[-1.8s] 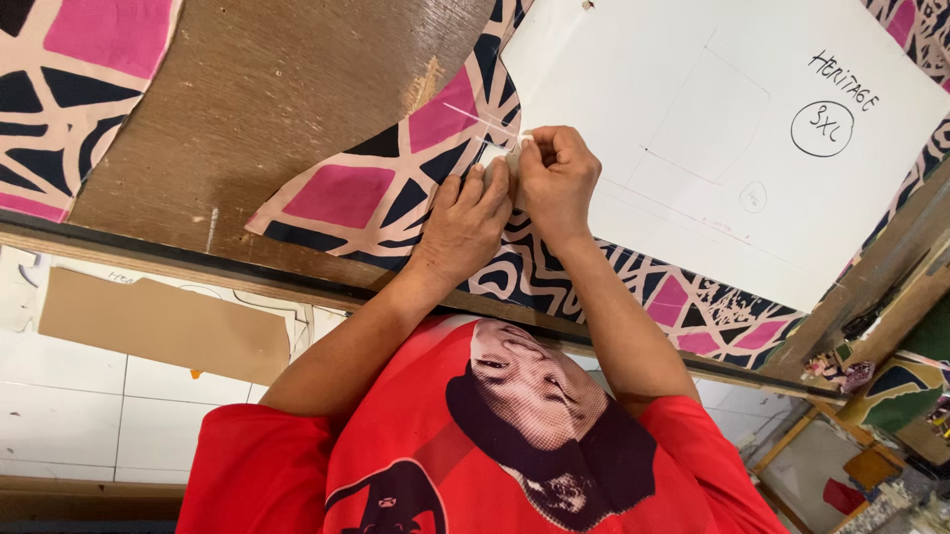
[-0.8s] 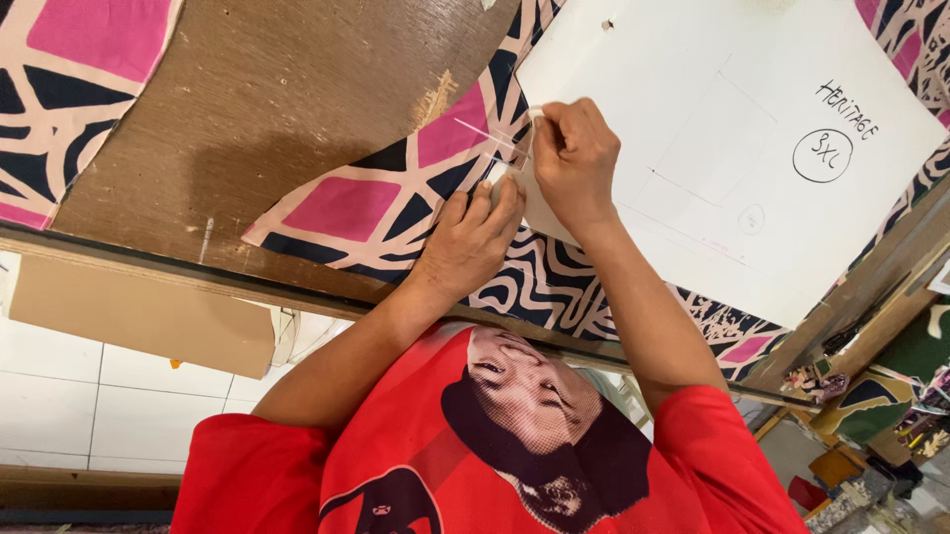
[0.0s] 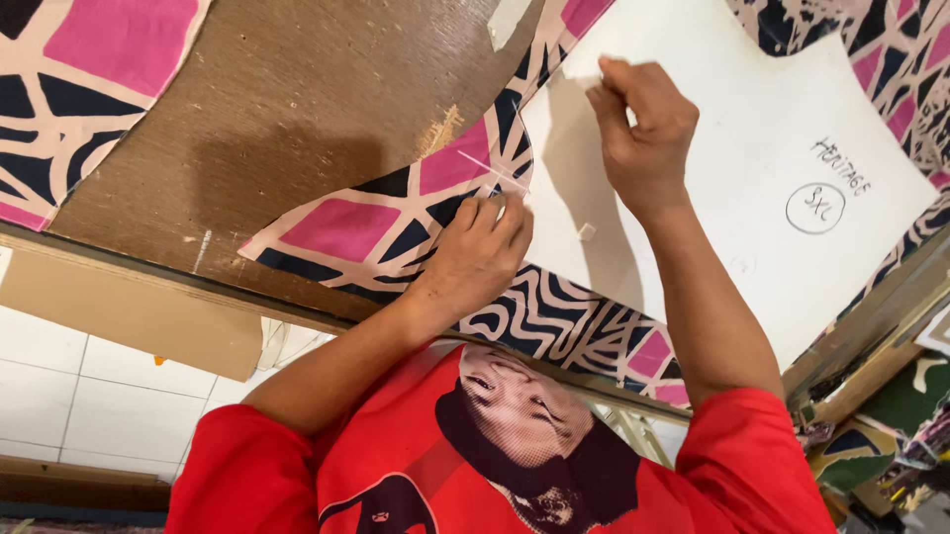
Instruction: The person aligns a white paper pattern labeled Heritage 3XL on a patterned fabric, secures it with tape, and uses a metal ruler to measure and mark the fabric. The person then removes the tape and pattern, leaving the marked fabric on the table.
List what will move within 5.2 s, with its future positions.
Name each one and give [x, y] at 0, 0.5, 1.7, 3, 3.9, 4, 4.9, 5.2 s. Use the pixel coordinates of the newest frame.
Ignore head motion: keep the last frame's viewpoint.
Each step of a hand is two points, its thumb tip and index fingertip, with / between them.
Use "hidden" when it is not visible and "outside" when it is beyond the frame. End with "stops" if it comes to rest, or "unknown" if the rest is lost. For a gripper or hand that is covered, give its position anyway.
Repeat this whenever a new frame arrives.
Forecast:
white tailor's chalk: [548, 111] [562, 92] outside outside [656, 121] [649, 143] [666, 139] outside
left hand: [513, 238]/[517, 202] [545, 166]/[540, 125] [539, 149]/[536, 106] [544, 148]/[539, 111] [579, 75]/[608, 42] [598, 57]/[628, 26] [612, 55]/[643, 11] [620, 57]/[653, 4]
right hand: [596, 85]/[599, 66] [570, 99]/[568, 97] outside outside [666, 128]/[664, 114] [656, 149]/[660, 142] [665, 150]/[673, 141] outside

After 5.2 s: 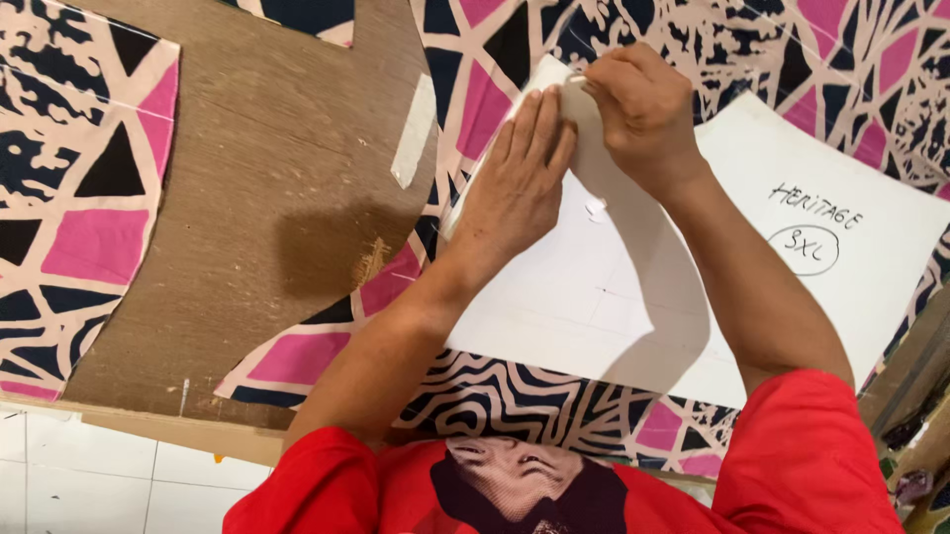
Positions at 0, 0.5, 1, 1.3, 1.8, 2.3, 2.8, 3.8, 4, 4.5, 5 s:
white tailor's chalk: [577, 80] [538, 52] outside [586, 51] [576, 51] outside [594, 63] [752, 175] [749, 164] [710, 151] [693, 137]
left hand: [547, 162]/[564, 116] [553, 153]/[564, 99] [558, 150]/[570, 107] [556, 127]/[569, 72] [562, 127]/[571, 74] [564, 136]/[574, 85] [566, 144]/[576, 87] [612, 171]/[635, 140] [694, 200]/[713, 173] [697, 198]/[711, 167] [690, 200]/[694, 174]
right hand: [594, 81]/[590, 78] [549, 52]/[546, 56] outside [599, 51]/[595, 43] [586, 54]/[585, 50] outside [608, 66]/[602, 58] [764, 177]/[760, 180] [756, 168]/[759, 171] [715, 160]/[720, 162] [703, 135]/[701, 144]

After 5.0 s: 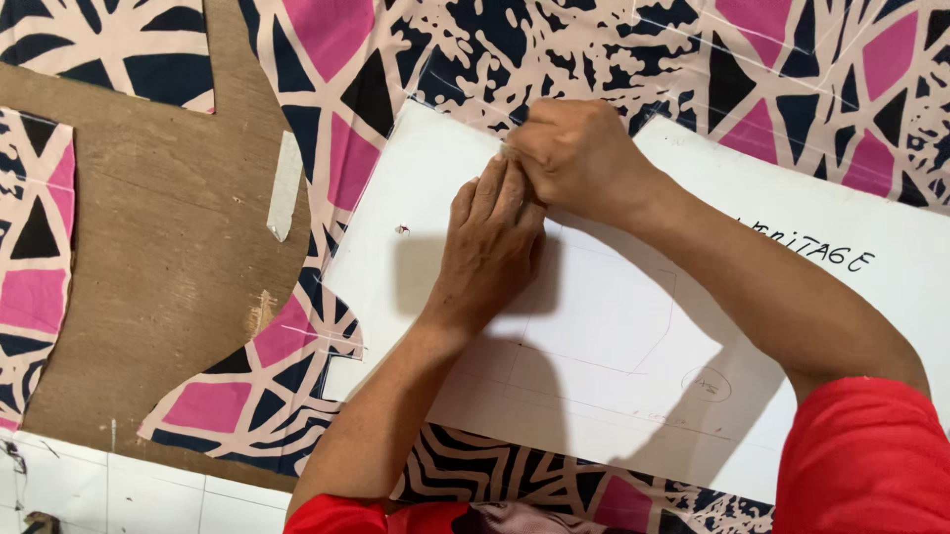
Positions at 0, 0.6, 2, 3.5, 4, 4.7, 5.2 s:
white tailor's chalk: [506, 147] [598, 154] hidden [642, 77] [643, 114] [703, 132] [754, 146]
left hand: [534, 217]/[533, 187] [520, 223]/[530, 175] [528, 218]/[544, 204] [574, 213]/[583, 191] [615, 191]/[612, 191] [618, 179]/[631, 148] [593, 202]/[636, 153]
right hand: [516, 143]/[521, 152] [610, 155]/[599, 151] [560, 161]/[559, 162] [665, 89]/[656, 87] [658, 116]/[657, 113] [638, 118]/[636, 115] [765, 157]/[779, 145]

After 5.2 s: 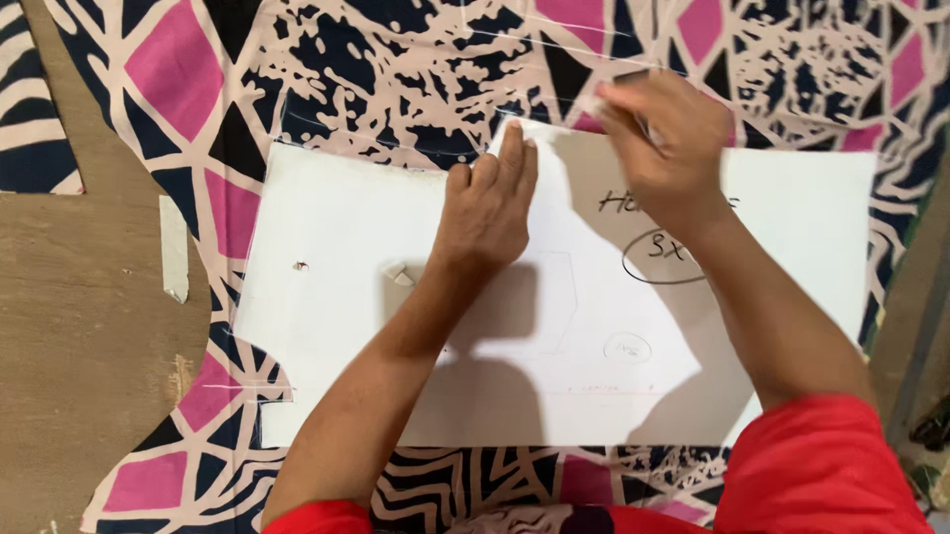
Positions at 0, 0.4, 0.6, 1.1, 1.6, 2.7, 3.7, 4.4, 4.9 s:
white tailor's chalk: [591, 104] [717, 433] [750, 451] [901, 407] [938, 216] outside [870, 192] [871, 200] [881, 245]
left hand: [502, 192]/[522, 142] [504, 190]/[532, 144] [520, 188]/[549, 147] [830, 218]/[844, 192] [850, 231]/[874, 197] [832, 231]/[856, 194] [832, 225]/[852, 191] [836, 227]/[853, 193] [835, 246]/[832, 212]
right hand: [603, 109]/[608, 97] [720, 436]/[722, 427] [755, 462]/[758, 453] [910, 409]/[910, 394] [944, 219]/outside outside [878, 192]/[875, 197] [878, 198]/[873, 197] [877, 269]/[882, 284]

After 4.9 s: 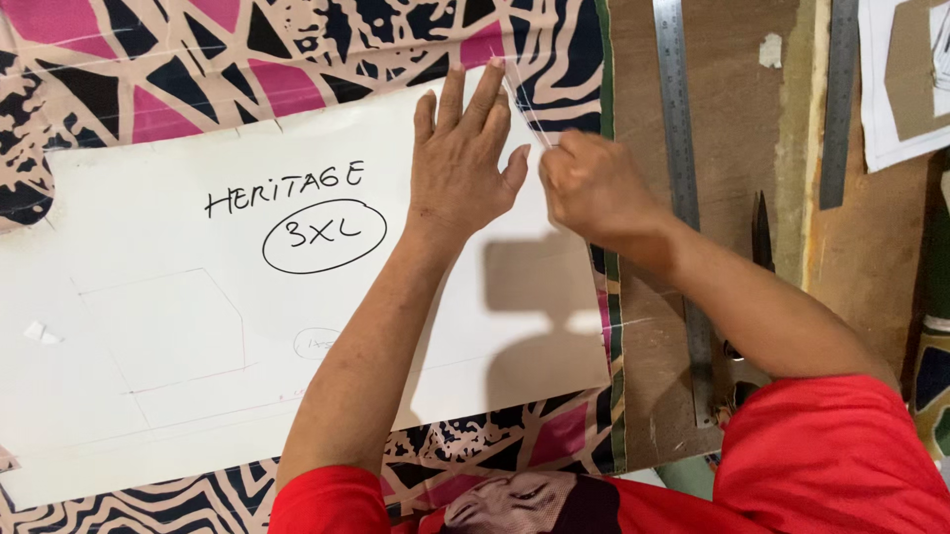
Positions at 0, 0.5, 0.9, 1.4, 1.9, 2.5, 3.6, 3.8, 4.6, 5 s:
white tailor's chalk: [546, 136] [577, 183] [591, 233] [607, 293] [609, 318] [610, 345] [695, 335] [699, 312] hidden hidden
left hand: [518, 151]/[497, 113] [532, 177]/[532, 158] [554, 247]/[538, 188] [560, 257]/[540, 193] [572, 320]/[568, 275] [578, 334]/[569, 288] [586, 360]/[593, 319] [666, 346]/[657, 304] [693, 285]/[674, 273] [715, 278]/[662, 261]
right hand: [550, 168]/[562, 182] [584, 184]/[580, 178] [569, 199]/[568, 203] [614, 294]/[612, 291] [599, 276]/[596, 271] [615, 351]/[613, 346] [699, 335]/[706, 333] [701, 311]/[710, 312] [704, 288]/[703, 286] [707, 273]/[712, 276]

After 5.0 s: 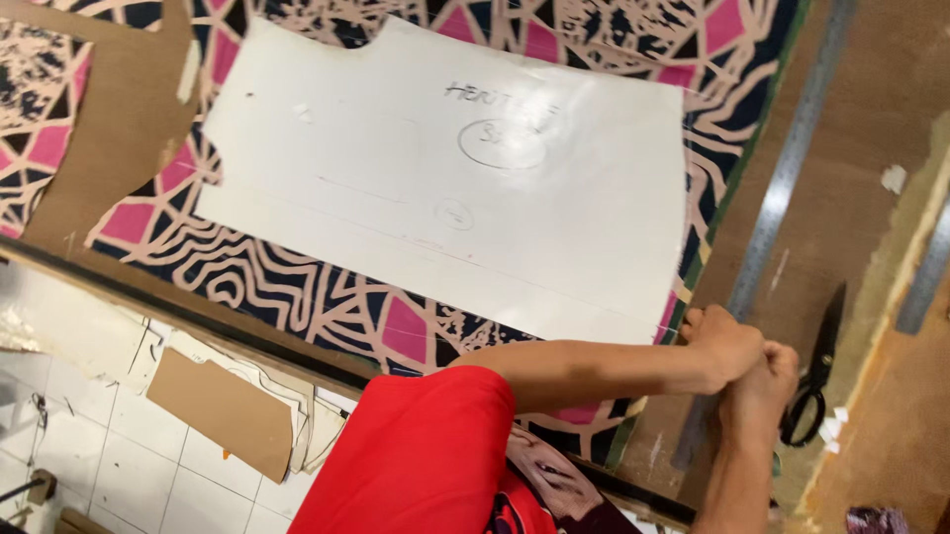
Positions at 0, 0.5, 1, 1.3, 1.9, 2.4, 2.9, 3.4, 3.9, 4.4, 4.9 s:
white tailor's chalk: hidden hidden [805, 395] [802, 287] [798, 112] [798, 72] [799, 28] hidden hidden hidden hidden
long steel ruler: [784, 178] [784, 178] [817, 96] [645, 31] [541, 41] outside outside outside outside outside outside
left hand: [755, 342]/[715, 320] [773, 331]/[751, 331] [805, 261]/[802, 253] [693, 170]/[704, 170] [499, 24]/[499, 25] outside outside outside outside outside outside
right hand: [750, 345]/[753, 351] [768, 337]/[775, 350] [818, 405]/[814, 408] [809, 296]/[808, 301] [803, 112]/[810, 124] [799, 59]/[798, 71] [802, 26]/[804, 32] [737, 37]/[744, 30] [741, 37]/[745, 35] [744, 37]/[744, 30] [742, 65]/[749, 61]

